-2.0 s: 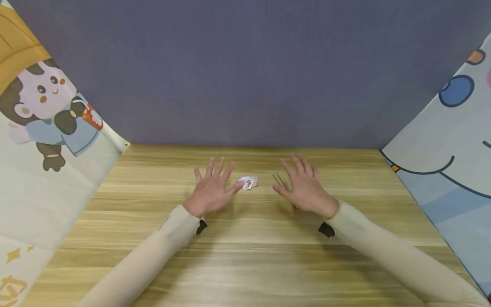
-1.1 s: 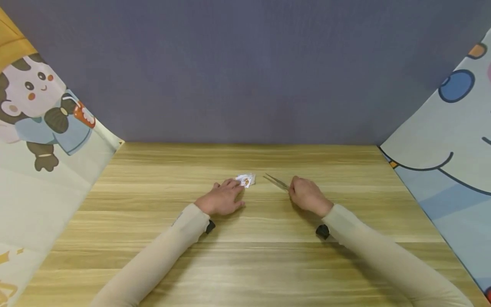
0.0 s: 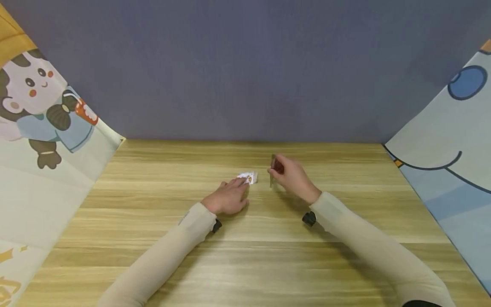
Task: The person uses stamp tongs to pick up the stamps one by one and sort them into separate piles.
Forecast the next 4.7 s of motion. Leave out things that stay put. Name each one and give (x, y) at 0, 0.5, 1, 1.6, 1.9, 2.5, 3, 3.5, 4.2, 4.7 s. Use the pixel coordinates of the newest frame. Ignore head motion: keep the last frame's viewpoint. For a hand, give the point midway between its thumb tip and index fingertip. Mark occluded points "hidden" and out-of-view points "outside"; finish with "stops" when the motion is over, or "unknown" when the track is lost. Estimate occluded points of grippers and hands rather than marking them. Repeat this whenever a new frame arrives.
metal stamp tongs: (272, 170) (264, 157) (260, 153) (257, 156) (255, 156) (276, 140) (290, 146) (296, 148) (287, 151) (265, 161)
white stamp with brown picture: (249, 179) (249, 179) (249, 179) (249, 179) (250, 175) (260, 158) (278, 162) (284, 164) stops
right hand: (273, 170) (265, 155) (260, 152) (258, 152) (256, 153) (275, 139) (292, 142) (296, 148) (287, 151) (264, 161)

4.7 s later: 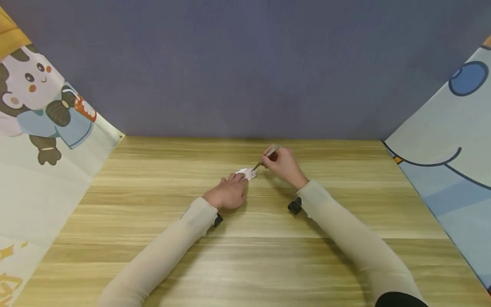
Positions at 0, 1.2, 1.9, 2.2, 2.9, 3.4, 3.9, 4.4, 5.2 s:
metal stamp tongs: (265, 158) (277, 146) (248, 146) (233, 149) (225, 151) (241, 145) (261, 152) (264, 154) (264, 147)
white stamp with purple picture: (250, 174) (256, 159) (234, 161) (222, 165) (215, 168) (213, 164) stops
left hand: (249, 188) (250, 186) (228, 179) (221, 179) (217, 182) (220, 178) (242, 177) (249, 179) (253, 174)
right hand: (264, 158) (276, 144) (249, 145) (233, 148) (224, 153) (240, 145) (263, 149) (265, 153) (266, 146)

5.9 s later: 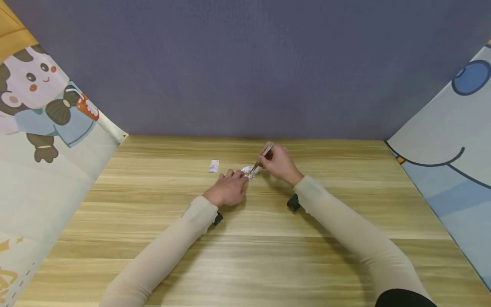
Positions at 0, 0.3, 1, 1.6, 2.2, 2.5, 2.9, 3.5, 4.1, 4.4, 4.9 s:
metal stamp tongs: (261, 160) (258, 164) (258, 170) (278, 162) (275, 185) (273, 188) (272, 189) (274, 191) (277, 194) (275, 189) (277, 181)
white stamp with orange-brown picture: (249, 173) (249, 176) (245, 178) (260, 190) (258, 194) (258, 194) (258, 194) (258, 194) (262, 192) stops
left hand: (249, 186) (247, 190) (238, 206) (243, 201) (246, 200) (245, 200) (246, 201) (253, 198) (254, 199) (254, 198) (250, 193)
right hand: (262, 158) (259, 163) (259, 169) (277, 162) (272, 189) (269, 194) (269, 193) (272, 196) (272, 198) (273, 192) (276, 184)

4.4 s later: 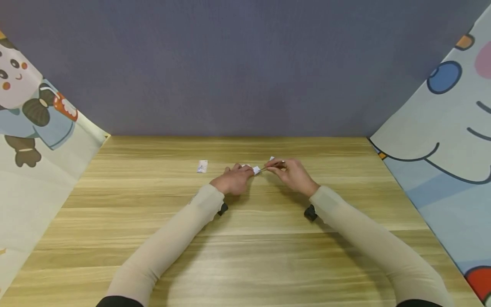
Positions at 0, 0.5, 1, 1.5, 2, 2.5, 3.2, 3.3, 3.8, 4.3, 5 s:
metal stamp tongs: (271, 166) (272, 158) (269, 163) (268, 181) (269, 177) (272, 164) (286, 145) stops
white stamp with orange-brown picture: (256, 171) (258, 169) (255, 181) (255, 181) (257, 178) (258, 173) (274, 161) stops
left hand: (251, 179) (247, 174) (249, 174) (250, 181) (250, 181) (250, 169) (268, 170) (271, 171) (273, 174) (274, 172) (261, 168)
right hand: (269, 169) (271, 161) (268, 165) (264, 184) (264, 179) (270, 167) (286, 143) (286, 143) (283, 147) stops

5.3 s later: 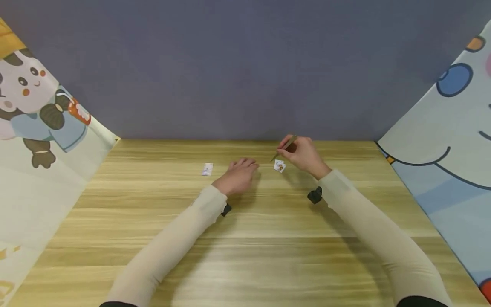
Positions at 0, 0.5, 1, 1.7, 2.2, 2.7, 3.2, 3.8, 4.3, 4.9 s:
metal stamp tongs: (283, 148) (268, 154) (258, 160) (258, 159) (264, 149) (287, 144) (287, 148) (289, 145) (281, 146) (263, 154)
white stamp with orange picture: hidden (249, 172) (249, 172) (248, 172) (254, 164) (275, 161) (281, 163) stops
left hand: (258, 171) (244, 179) (244, 183) (244, 183) (246, 179) (256, 178) (278, 177) (278, 176) (254, 173) (247, 181)
right hand: (281, 151) (266, 157) (258, 161) (257, 160) (264, 149) (286, 144) (287, 146) (288, 147) (280, 147) (262, 154)

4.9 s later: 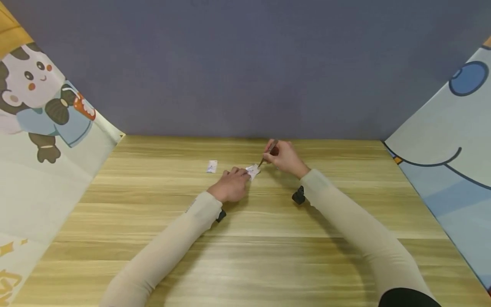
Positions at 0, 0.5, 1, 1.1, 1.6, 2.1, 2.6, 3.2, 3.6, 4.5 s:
metal stamp tongs: (267, 155) (267, 158) (275, 147) (275, 146) (263, 147) (241, 147) (221, 149) (220, 150) (230, 145) (263, 153)
white stamp with pale purple picture: (254, 171) (254, 171) (258, 161) (258, 160) (247, 161) (227, 163) (213, 168) stops
left hand: (250, 182) (251, 187) (250, 186) (249, 184) (237, 179) (214, 171) (209, 170) (213, 175) (217, 173) (250, 183)
right hand: (266, 156) (266, 157) (273, 147) (274, 146) (262, 147) (239, 147) (220, 150) (217, 153) (228, 147) (262, 154)

